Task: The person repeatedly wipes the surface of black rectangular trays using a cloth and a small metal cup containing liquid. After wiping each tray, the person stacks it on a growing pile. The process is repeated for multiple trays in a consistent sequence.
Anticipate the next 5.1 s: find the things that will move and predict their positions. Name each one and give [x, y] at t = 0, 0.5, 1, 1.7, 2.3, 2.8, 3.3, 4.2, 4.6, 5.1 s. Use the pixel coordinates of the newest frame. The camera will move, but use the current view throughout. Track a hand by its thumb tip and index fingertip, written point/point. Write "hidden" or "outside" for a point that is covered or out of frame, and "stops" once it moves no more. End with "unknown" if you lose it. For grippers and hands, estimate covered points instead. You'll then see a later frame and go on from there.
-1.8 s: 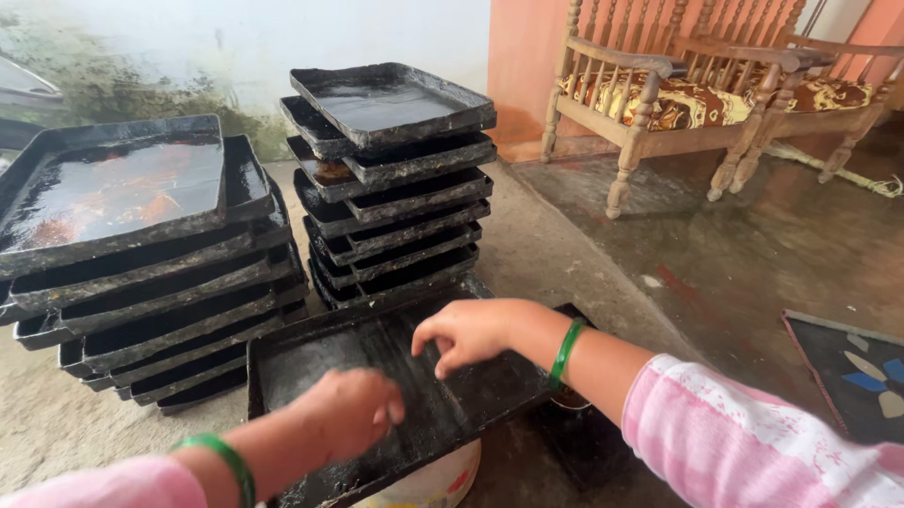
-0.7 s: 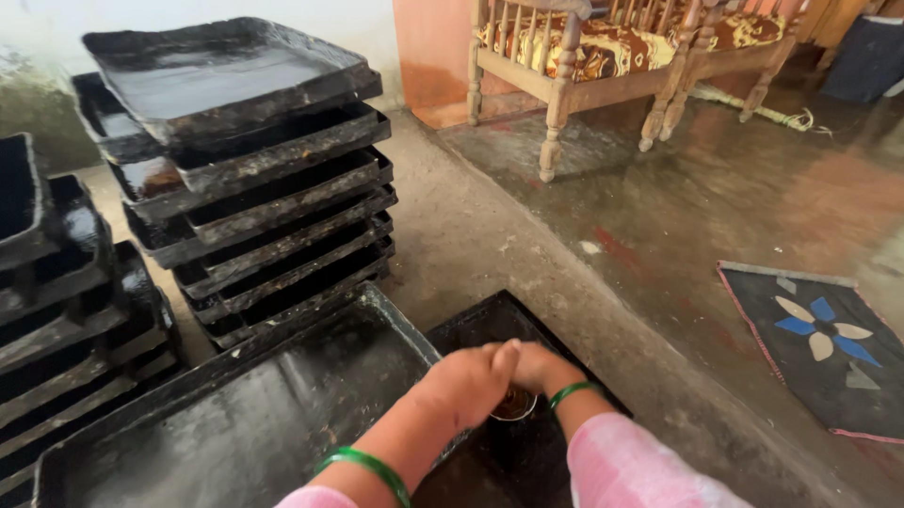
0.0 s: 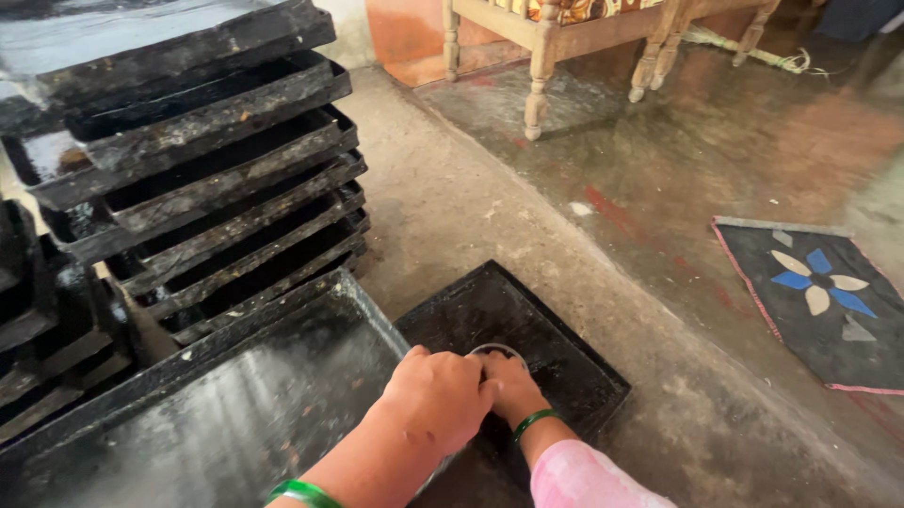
brown wiping cloth: hidden hidden [511, 377] hidden hidden [499, 396] [499, 402] hidden hidden hidden
left hand: [497, 390]/[467, 393] [499, 377]/[479, 375] [500, 371]/[491, 359] [505, 368]/[498, 345] [501, 364]/[496, 342] [509, 368]/[505, 344] [508, 365]/[508, 343] [502, 376]/[508, 365] stops
right hand: [465, 385]/[466, 371] [468, 389]/[474, 389] [513, 353]/[498, 352] [468, 386]/[482, 372] [478, 373]/[497, 361] [491, 360]/[494, 361] [482, 360]/[479, 362] [473, 360]/[470, 347] [474, 359]/[476, 345] [474, 363]/[480, 360]

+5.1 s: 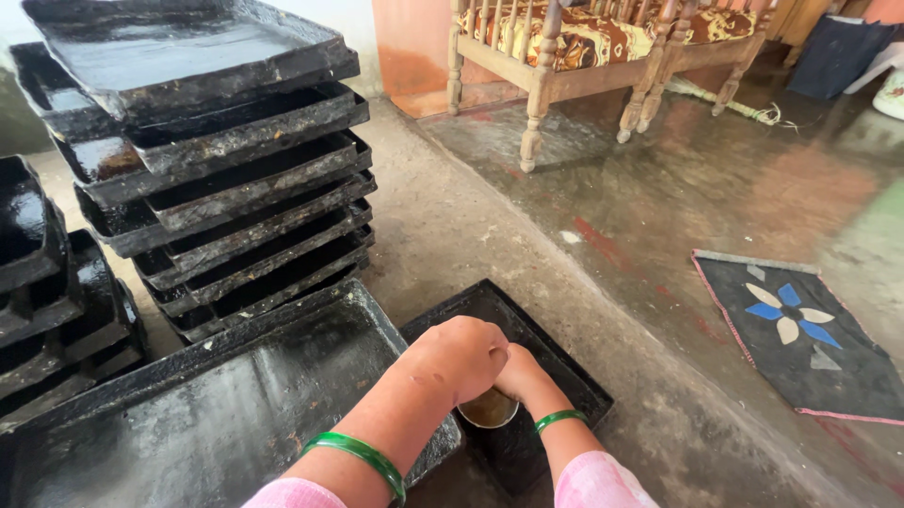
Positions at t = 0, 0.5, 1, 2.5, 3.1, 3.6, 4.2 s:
brown wiping cloth: hidden [488, 361] [510, 378] [263, 361] [50, 459] [228, 351] outside
left hand: [499, 353]/[505, 351] [485, 348]/[481, 347] [350, 307]/[364, 329] [10, 399]/[32, 396] outside outside outside
right hand: [474, 360]/[479, 359] [482, 366]/[481, 362] [504, 356]/[500, 355] [263, 373]/[263, 364] [96, 467]/[36, 460] [233, 376]/[223, 364] outside

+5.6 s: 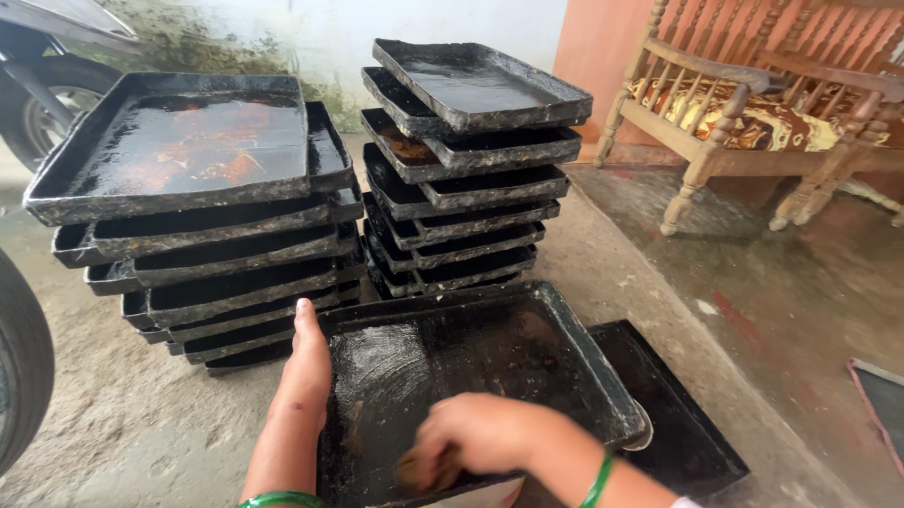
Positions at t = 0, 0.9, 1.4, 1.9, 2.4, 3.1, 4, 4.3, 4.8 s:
brown wiping cloth: [428, 467] [511, 367] [404, 395] [521, 307] [566, 409] [554, 359] [515, 300] [463, 298] [332, 354]
left hand: [302, 306]/[303, 320] [355, 305]/[339, 306] [389, 294]/[383, 309] [414, 306]/[406, 320] [430, 306]/[422, 321] [401, 307]/[403, 324] [361, 305]/[340, 315] [327, 297]/[322, 319] [283, 301]/[286, 322]
right hand: [454, 468]/[430, 485] [531, 380]/[510, 358] [425, 393]/[392, 379] [537, 311]/[532, 315] [575, 406]/[570, 400] [565, 362]/[557, 357] [520, 312]/[508, 305] [456, 317]/[453, 312] [346, 363]/[326, 354]

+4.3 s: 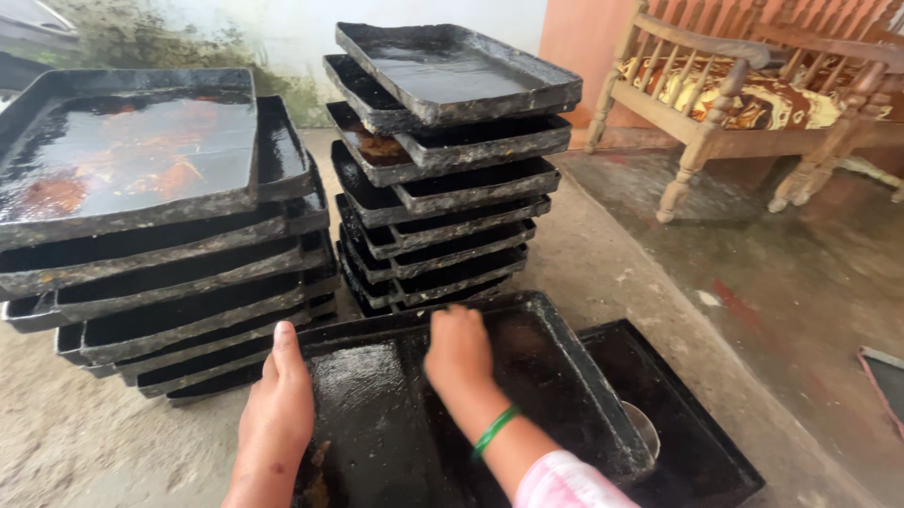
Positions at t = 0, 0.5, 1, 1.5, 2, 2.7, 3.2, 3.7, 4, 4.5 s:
black rectangular baking tray: [449, 416] [449, 416] [449, 416] [449, 416] [449, 416] [449, 416] [449, 416] [449, 416] [449, 416] [453, 398]
brown wiping cloth: [449, 312] [293, 394] [368, 501] [498, 416] [567, 433] [496, 381] [545, 396] [669, 421] [658, 479] [662, 480]
left hand: [281, 328]/[283, 348] [226, 335]/[241, 353] [243, 332]/[253, 348] [433, 286]/[416, 287] [413, 330]/[404, 349] [383, 335]/[388, 350] [484, 336]/[462, 317] [650, 378]/[651, 338] [680, 401]/[688, 358] [637, 382]/[633, 344]
right hand: [441, 335]/[438, 328] [309, 403]/[284, 395] outside [511, 444]/[499, 419] [578, 437]/[573, 431] [510, 381]/[502, 378] [550, 390]/[541, 371] [676, 408]/[668, 404] [672, 456]/[667, 458] [611, 366]/[613, 380]

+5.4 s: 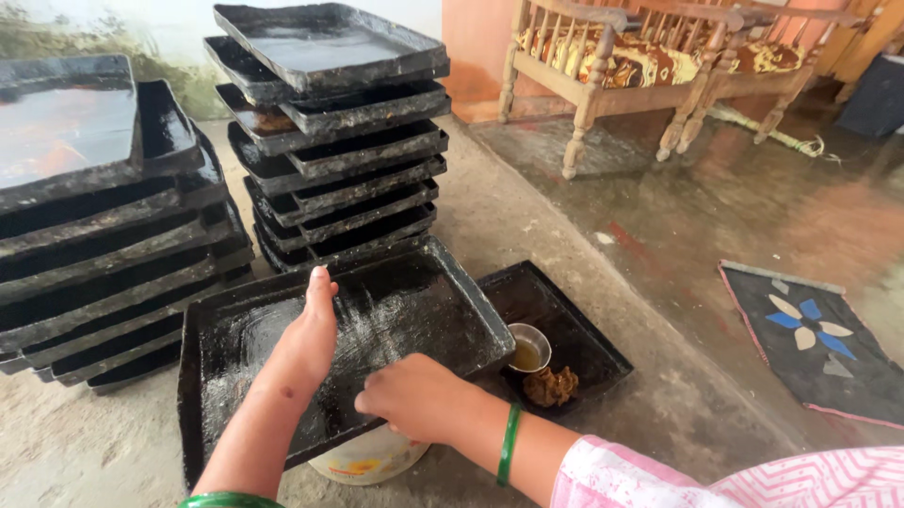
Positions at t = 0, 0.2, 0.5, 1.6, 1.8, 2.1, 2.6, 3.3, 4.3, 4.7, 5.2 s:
black rectangular baking tray: [339, 353] [333, 352] [334, 339] outside outside outside outside outside outside outside outside
left hand: [320, 272]/[332, 284] [330, 273]/[337, 287] [344, 255]/[351, 269] [336, 18]/outside outside outside outside outside outside outside outside
right hand: [389, 424]/[379, 414] [378, 420]/[375, 419] [388, 401]/[367, 395] [428, 58]/[394, 45] [413, 26]/[394, 12] [390, 15]/[384, 11] [365, 10]/[355, 15] [361, 19]/[353, 21] [372, 10]/[365, 9] [364, 3]/[355, 2] [367, 10]/[359, 10]

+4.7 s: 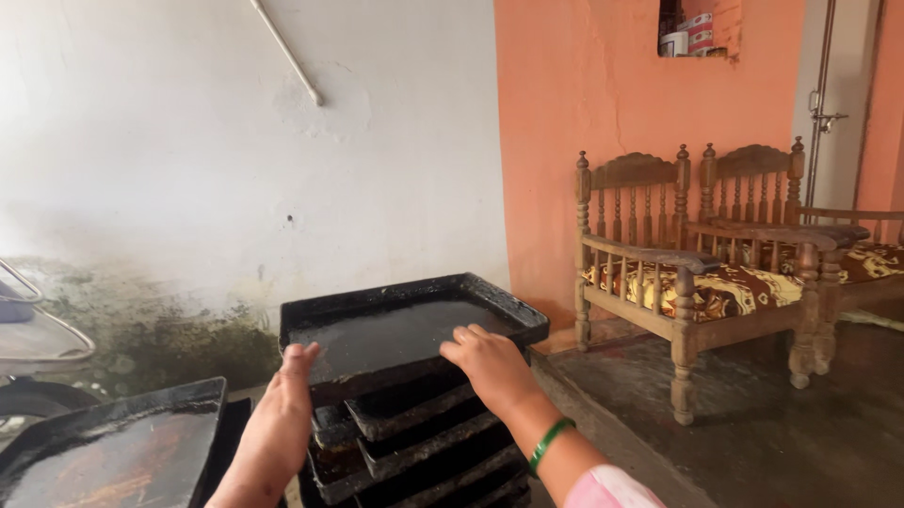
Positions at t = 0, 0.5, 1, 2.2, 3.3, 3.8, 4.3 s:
left hand: [296, 349]/[307, 351] [303, 359]/[317, 360] [342, 358]/[342, 342] [378, 375]/[362, 362] [361, 375]/[351, 366] [391, 365]/[383, 351] [434, 450]/[438, 395]
right hand: [462, 356]/[452, 354] [463, 352]/[454, 351] [505, 348]/[493, 335] [460, 360]/[451, 357] [446, 374]/[433, 356] [439, 419]/[416, 393] outside/[460, 499]

